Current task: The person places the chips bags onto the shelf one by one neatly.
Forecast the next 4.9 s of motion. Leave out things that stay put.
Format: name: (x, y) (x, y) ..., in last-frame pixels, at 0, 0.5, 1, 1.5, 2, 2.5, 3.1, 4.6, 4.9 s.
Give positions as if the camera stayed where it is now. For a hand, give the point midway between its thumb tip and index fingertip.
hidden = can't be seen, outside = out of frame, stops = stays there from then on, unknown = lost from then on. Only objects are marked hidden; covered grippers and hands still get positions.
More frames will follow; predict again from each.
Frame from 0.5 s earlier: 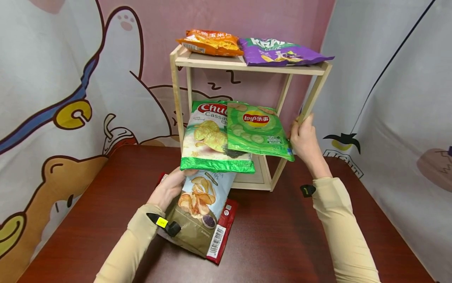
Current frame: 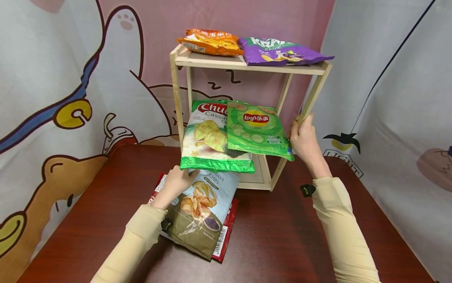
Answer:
light blue and brown cassava chips bag: (201, 203) (200, 204) (199, 204) (200, 201) (208, 192) (213, 183) (214, 178) stops
red and white Chuba cassava chips bag: (224, 234) (224, 234) (224, 234) (224, 234) (224, 234) (224, 234) (224, 234) (224, 234) (187, 219)
left hand: (201, 170) (211, 200) (213, 235) (209, 234) (225, 214) (230, 201) (233, 190) (195, 189) (167, 195)

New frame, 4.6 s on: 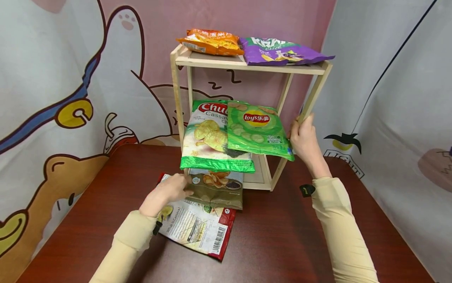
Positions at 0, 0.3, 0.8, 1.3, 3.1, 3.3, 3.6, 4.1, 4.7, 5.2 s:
red and white Chuba cassava chips bag: (187, 218) (186, 217) (182, 218) (159, 212) (148, 178) (149, 182) (153, 190) (153, 192) (152, 188) (146, 191)
left hand: (196, 189) (168, 195) (164, 191) (143, 177) (152, 189) (152, 207) (157, 212) (144, 189) (139, 186) (139, 172)

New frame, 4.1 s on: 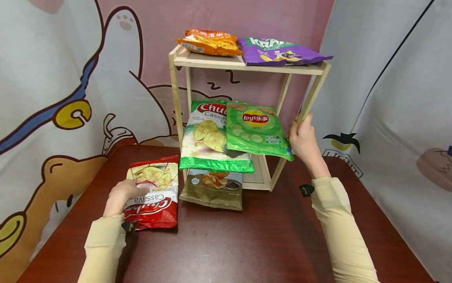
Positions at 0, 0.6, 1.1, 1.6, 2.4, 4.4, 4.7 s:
red and white Chuba cassava chips bag: (152, 193) (151, 189) (145, 192) (139, 202) (132, 201) (138, 184) (139, 183)
left hand: (143, 189) (139, 187) (138, 172) (136, 178) (149, 188) (128, 191) (134, 195)

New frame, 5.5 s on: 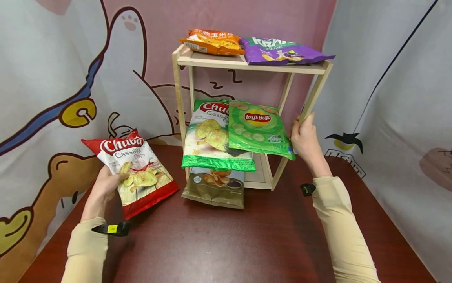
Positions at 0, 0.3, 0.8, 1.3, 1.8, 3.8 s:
red and white Chuba cassava chips bag: (135, 171) (137, 173) (139, 191) (139, 211) (168, 215) hidden
left hand: (133, 169) (132, 168) (132, 185) (131, 196) (167, 201) unknown

